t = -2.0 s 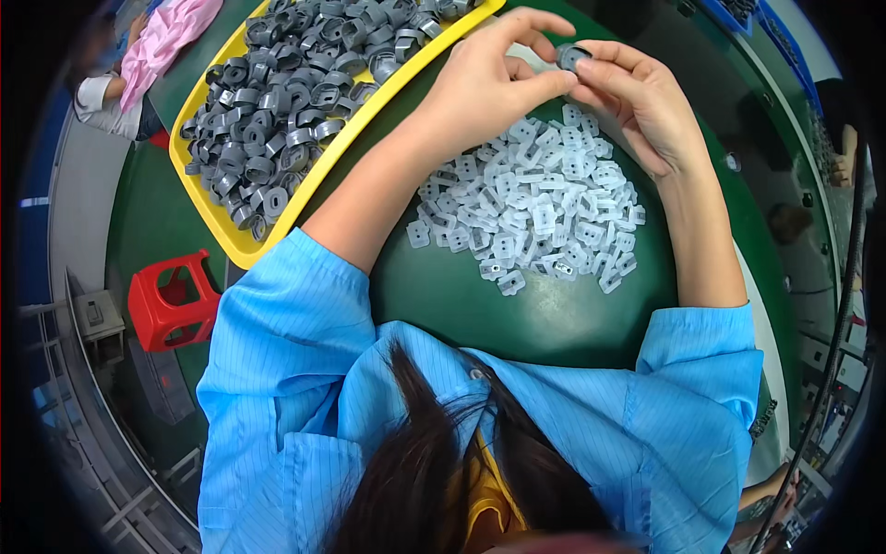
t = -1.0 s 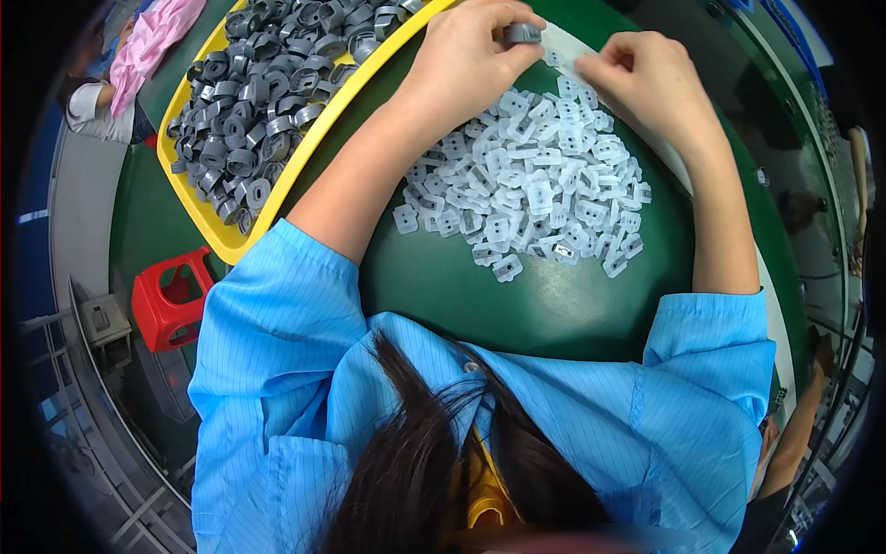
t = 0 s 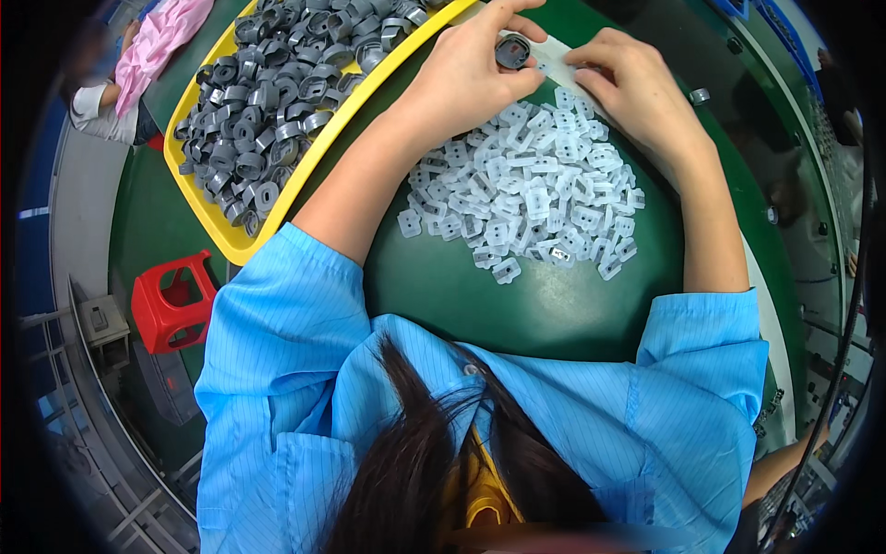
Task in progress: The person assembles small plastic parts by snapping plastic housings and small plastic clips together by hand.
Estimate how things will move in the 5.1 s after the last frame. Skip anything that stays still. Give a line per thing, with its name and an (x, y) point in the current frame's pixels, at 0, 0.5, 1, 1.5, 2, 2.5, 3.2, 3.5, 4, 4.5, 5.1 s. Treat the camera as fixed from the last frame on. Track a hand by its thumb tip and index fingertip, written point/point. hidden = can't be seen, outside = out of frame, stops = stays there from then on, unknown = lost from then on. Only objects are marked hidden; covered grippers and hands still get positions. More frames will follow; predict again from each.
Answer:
gray plastic housing: (512, 53) (531, 50) (557, 71) (563, 70) (570, 61) (597, 60) (735, 193) (776, 264) stops
gray plastic housing: hidden hidden hidden hidden hidden hidden hidden (507, 27) (520, 28) (553, 38) (562, 31)
gray plastic housing: hidden hidden hidden hidden hidden hidden hidden hidden (503, 17) (538, 28) (543, 35)
translucent white plastic clip: (570, 66) (540, 49) (548, 59) (557, 71) hidden hidden hidden hidden hidden hidden hidden
translucent white plastic clip: hidden hidden hidden hidden hidden hidden (538, 68) (539, 66) (574, 70) (559, 39) (562, 29)
left hand: (537, 76)/(541, 5) (555, 61)/outside (555, 73)/outside (555, 84)/(569, 51) (569, 80)/(578, 53) (549, 63)/(563, 32) outside (519, 16)/(520, 19) (512, 35)/(527, 17) (549, 62)/(538, 15) (561, 73)/(547, 21)
right hand: (583, 75)/(575, 61) (544, 53)/(557, 49) (566, 53)/(553, 44) (578, 69)/(570, 57) (570, 67)/(567, 55) (592, 74)/(585, 59) (621, 33)/(614, 19) (561, 68)/(539, 49) (573, 76)/(579, 63) (563, 42)/(565, 45) (568, 31)/(572, 28)

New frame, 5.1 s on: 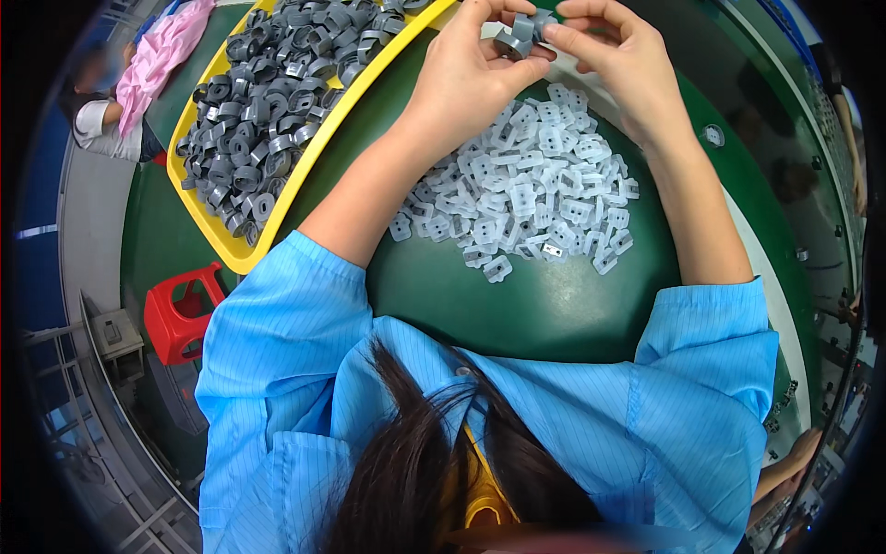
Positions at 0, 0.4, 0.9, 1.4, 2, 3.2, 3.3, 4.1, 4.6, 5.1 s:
gray plastic housing: (543, 25) (530, 38) (542, 46) (548, 46) hidden hidden hidden hidden (800, 294) (800, 294)
gray plastic housing: (523, 30) (511, 36) (522, 51) (521, 37) (506, 37) (558, 54) (558, 53) hidden hidden hidden
gray plastic housing: (508, 44) (499, 49) (512, 62) (502, 43) (484, 35) (532, 45) (532, 44) (516, 45) (520, 50) (545, 64)
translucent white plastic clip: (545, 24) (535, 41) (548, 46) (556, 46) hidden hidden hidden hidden hidden hidden
translucent white plastic clip: hidden hidden hidden hidden hidden hidden hidden (581, 103) (539, 48) (549, 64)
left hand: (544, 67)/(526, 16) (540, 72)/(528, 29) (551, 68)/(549, 29) (552, 62)/(553, 24) (510, 48)/(515, 27) (558, 73)/(557, 33) (557, 74)/(556, 34) (536, 64)/(531, 29) (548, 61)/(532, 29) (555, 82)/(558, 43)
right hand: (549, 25)/(553, 21) (548, 35)/(547, 24) (555, 50)/(550, 45) (553, 50)/(541, 35) (568, 79)/(565, 60) (560, 58)/(556, 48) (559, 59)/(556, 47) (593, 100)/(598, 89) (544, 57)/(544, 51) (561, 65)/(556, 53)

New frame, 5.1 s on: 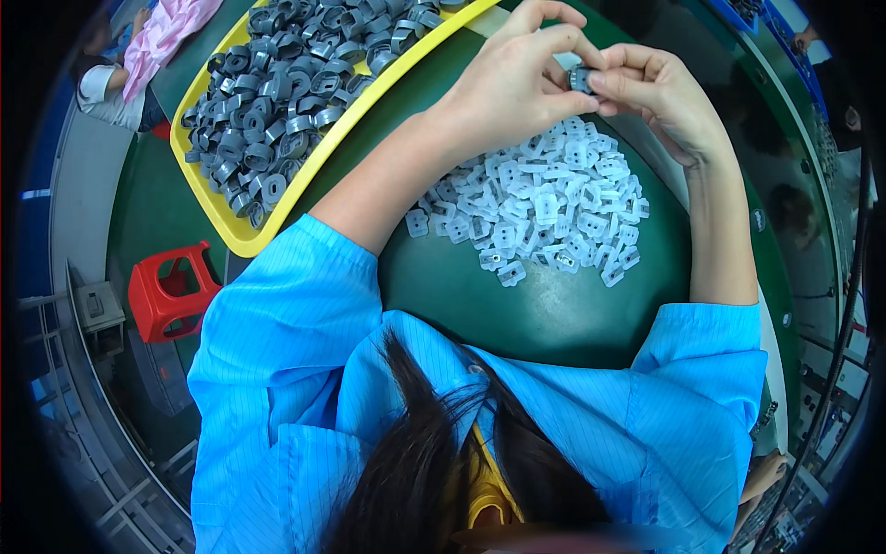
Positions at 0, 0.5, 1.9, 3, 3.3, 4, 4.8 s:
gray plastic housing: (583, 79) (598, 68) (786, 285) stops
gray plastic housing: hidden hidden hidden (576, 50) (586, 57) (583, 68) hidden
gray plastic housing: hidden hidden hidden (557, 46) (569, 56) (565, 62) (533, 41)
gray plastic housing: hidden hidden hidden (543, 40) (556, 45) (548, 51) (523, 53)
translucent white plastic clip: (581, 79) (596, 67) hidden hidden hidden hidden hidden
translucent white plastic clip: hidden hidden (501, 93) (578, 48) (587, 52) (584, 68) hidden
left hand: (586, 97)/(596, 60) (599, 90)/(607, 52) outside (557, 70)/(566, 29) (568, 87)/(583, 31) (574, 87)/(586, 48) (525, 6)/(554, 31)
right hand: (593, 81)/(587, 68) (607, 72)/(589, 50) (522, 92)/(504, 83) (586, 57)/(595, 59) (585, 59)/(588, 51) (588, 67)/(580, 61) (638, 60)/(634, 44)

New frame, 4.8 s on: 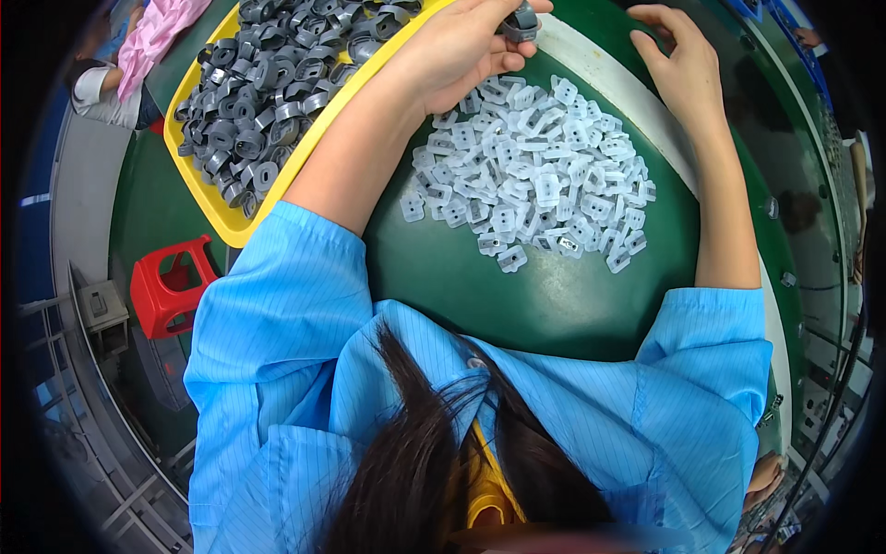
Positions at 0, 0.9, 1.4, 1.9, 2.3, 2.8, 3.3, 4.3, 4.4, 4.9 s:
gray plastic housing: (523, 19) (529, 11) (531, 19) (559, 26) (562, 22) (553, 26) (566, 50) (651, 43) (655, 47) (686, 78)
gray plastic housing: (514, 32) (518, 38) (513, 46) (516, 38) (519, 31) (515, 35) (536, 47) (536, 45) (521, 41) (534, 35)
translucent white plastic clip: (563, 90) (569, 76) (564, 24) (562, 22) (557, 22) (556, 29) (568, 55) hidden hidden hidden
left hand: outside/(545, 10) outside/(543, 15) outside/(540, 39) (560, 39)/(561, 37) (560, 52)/(551, 13) (563, 52)/(553, 15) (573, 71)/(575, 38) (531, 46)/(530, 22) (527, 42)/(525, 27) (540, 59)/(542, 24)
right hand: (634, 39)/(629, 23) (580, 72)/(581, 74) (579, 31)/(575, 30) (575, 26)/(581, 28) (570, 26)/(564, 27) (571, 31)/(566, 22) (577, 58)/(575, 49) (654, 40)/(661, 33) (639, 33)/(643, 22) (586, 54)/(590, 46)

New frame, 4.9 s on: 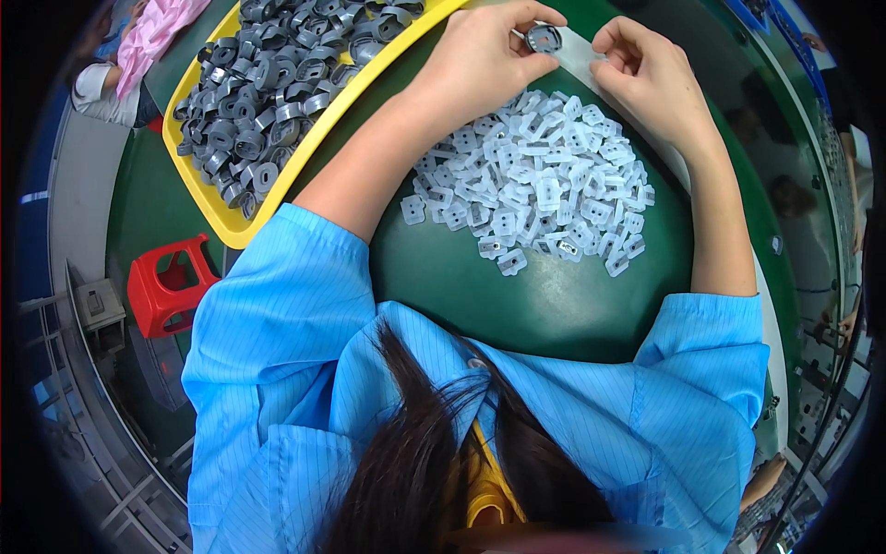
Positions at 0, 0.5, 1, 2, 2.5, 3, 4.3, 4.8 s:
gray plastic housing: (693, 88) (744, 164) stops
gray plastic housing: (543, 39) (551, 38) (563, 47) (576, 48) (660, 56) stops
gray plastic housing: hidden hidden hidden hidden hidden (363, 22) (563, 32) (569, 34)
translucent white plastic clip: (597, 57) (559, 36) (566, 46) hidden hidden hidden hidden hidden
translucent white plastic clip: hidden hidden hidden hidden hidden (564, 90) (570, 33) (572, 33)
left hand: (546, 62)/(550, 27) (565, 50)/(549, 25) (575, 61)/(560, 24) (560, 64)/(568, 34) (372, 38)/(427, 14) (381, 63)/(409, 16) (560, 56)/(560, 16) (564, 58)/(564, 19)
right hand: (593, 59)/(597, 50) (569, 34)/(564, 30) (574, 36)/(564, 29) (587, 51)/(574, 35) (648, 40)/(654, 22) (569, 95)/(559, 77) (569, 37)/(570, 40) (575, 31)/(570, 24)

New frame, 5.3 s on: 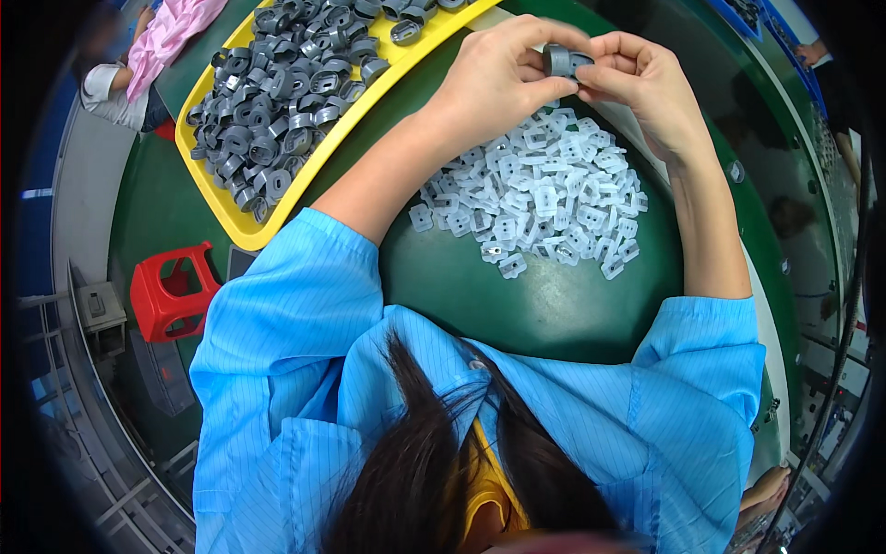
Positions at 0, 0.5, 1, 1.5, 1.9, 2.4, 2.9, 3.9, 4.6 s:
gray plastic housing: (579, 65) hidden hidden hidden (752, 224) stops
gray plastic housing: (556, 60) (528, 38) (528, 52) (550, 56) (551, 63) (575, 76) (585, 60) hidden hidden
translucent white plastic clip: hidden (548, 100) (581, 100) (556, 57) (554, 63) (578, 76) (584, 59) hidden hidden
left hand: (571, 87)/(578, 60) (522, 30)/(527, 27) (548, 75)/(539, 43) (568, 70)/(548, 44) (568, 79)/(551, 54) (578, 98)/(577, 58) (596, 81)/(595, 42) (441, 12)/outside (546, 84)/(551, 65)
right hand: (581, 72)/(576, 58) (612, 56)/(603, 37) (587, 102)/(594, 99) (562, 69)/(565, 57) (567, 71)/(571, 54) (587, 71)/(582, 69) (596, 59)/(577, 40) (591, 73)/(586, 63) (609, 99)/(594, 90)

